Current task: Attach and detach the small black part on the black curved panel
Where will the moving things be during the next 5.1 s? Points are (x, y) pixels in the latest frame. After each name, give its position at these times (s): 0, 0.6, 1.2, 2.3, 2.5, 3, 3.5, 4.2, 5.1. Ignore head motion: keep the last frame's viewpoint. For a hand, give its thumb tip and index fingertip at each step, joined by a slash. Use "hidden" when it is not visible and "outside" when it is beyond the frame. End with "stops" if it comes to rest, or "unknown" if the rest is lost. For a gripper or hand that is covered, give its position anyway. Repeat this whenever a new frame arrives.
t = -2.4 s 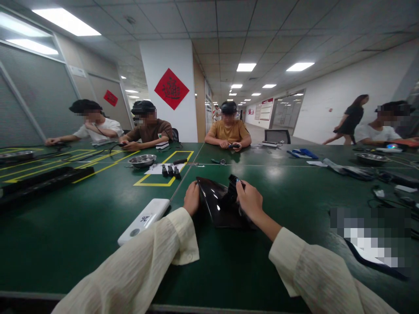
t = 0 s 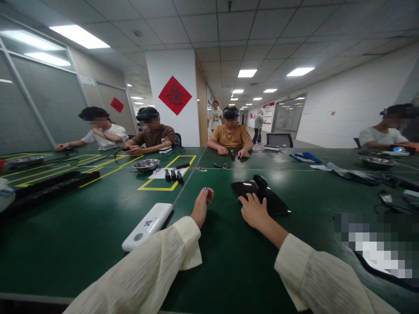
black curved panel: (261, 197) (280, 193) (292, 191) (311, 192) (312, 192) (315, 192) (320, 194) (322, 194) (327, 194)
small black part: (261, 184) (281, 182) (292, 180) (311, 180) (313, 180) (316, 180) (320, 181) (322, 181) (327, 182)
left hand: (207, 189)/(212, 194) (211, 190)/(215, 200) (213, 192)/(214, 200) (217, 196)/(212, 209) (222, 200)/(214, 211) stops
right hand: (243, 208)/(239, 200) (262, 202)/(257, 193) (277, 196)/(274, 190) (291, 194)/(289, 190) (293, 194)/(290, 191) (296, 194)/(292, 190) (296, 193)/(292, 193) (301, 193)/(296, 193) (302, 197)/(305, 197)

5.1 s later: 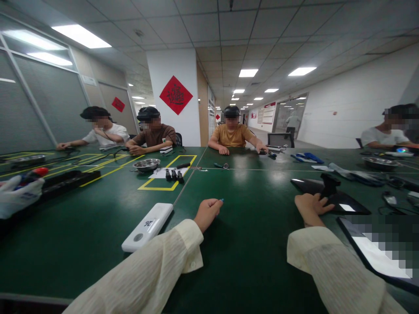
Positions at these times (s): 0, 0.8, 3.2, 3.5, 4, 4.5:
small black part: (330, 183) (332, 184) (333, 179) (318, 174) (238, 187) (220, 204)
right hand: (304, 198)/(307, 198) (296, 190)/(292, 186) (323, 183)/(331, 175) (307, 181)/(306, 172) (247, 198)/(236, 198) (228, 219)/(214, 215)

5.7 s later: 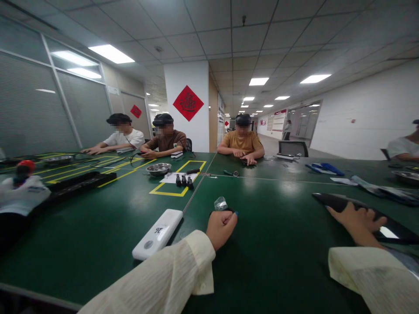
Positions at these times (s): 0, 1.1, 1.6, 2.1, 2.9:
black curved panel: (364, 214) (358, 212) (357, 202) (273, 186) (234, 214)
left hand: (236, 215)/(225, 227) (239, 216)/(227, 229) (239, 217)/(227, 230) (239, 218)/(226, 229) (246, 239)/(235, 245)
right hand: (329, 205)/(348, 208) (330, 205)/(355, 204) (327, 204)/(342, 196) (267, 204)/(271, 187) (245, 242)/(237, 210)

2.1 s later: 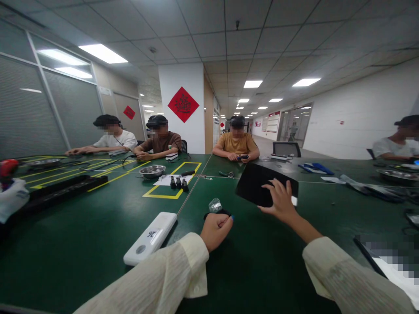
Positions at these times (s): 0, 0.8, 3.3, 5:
black curved panel: (266, 187) (229, 215) (239, 220) (232, 217)
left hand: (233, 219)/(221, 231) (240, 240)/(229, 246) (246, 252)/(234, 255) unknown
right hand: (261, 205)/(264, 187) (239, 243)/(232, 212) (287, 201)/(283, 195) (243, 238)/(238, 212)

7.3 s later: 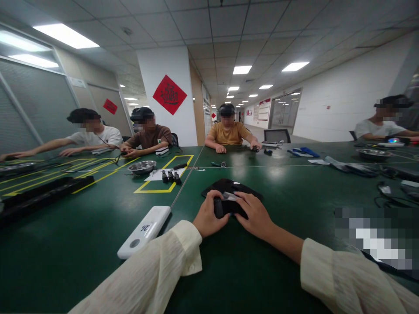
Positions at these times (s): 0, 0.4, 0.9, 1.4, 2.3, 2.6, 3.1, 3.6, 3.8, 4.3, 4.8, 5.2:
black curved panel: (232, 190) (232, 190) (232, 190) (232, 190) (232, 190) (232, 190) (232, 190) (232, 190) (232, 190) (234, 189) (237, 196) (227, 202)
small black part: (228, 207) (232, 198) (249, 187) (238, 180) (229, 181) (233, 178) (234, 179) (233, 182) (232, 182) (239, 180) hidden hidden
left hand: (226, 213)/(222, 198) (221, 204)/(220, 191) (217, 202)/(218, 204) (220, 210)/(218, 211) (226, 216)/(219, 221) (224, 218)/(219, 222) (227, 221)/(220, 225) (228, 224)/(220, 227) (228, 224)/(220, 228) (218, 209)/(220, 211) (217, 198)/(218, 204) (215, 196)/(216, 205)
right hand: (238, 213)/(232, 199) (239, 207)/(238, 194) (253, 189)/(249, 187) (241, 186)/(241, 184) (235, 185)/(238, 184) (237, 184)/(240, 183) (237, 185)/(241, 184) (232, 188)/(238, 175) (236, 183)/(233, 176) (246, 174)/(243, 174) (249, 194)/(237, 197) (245, 199)/(236, 198)

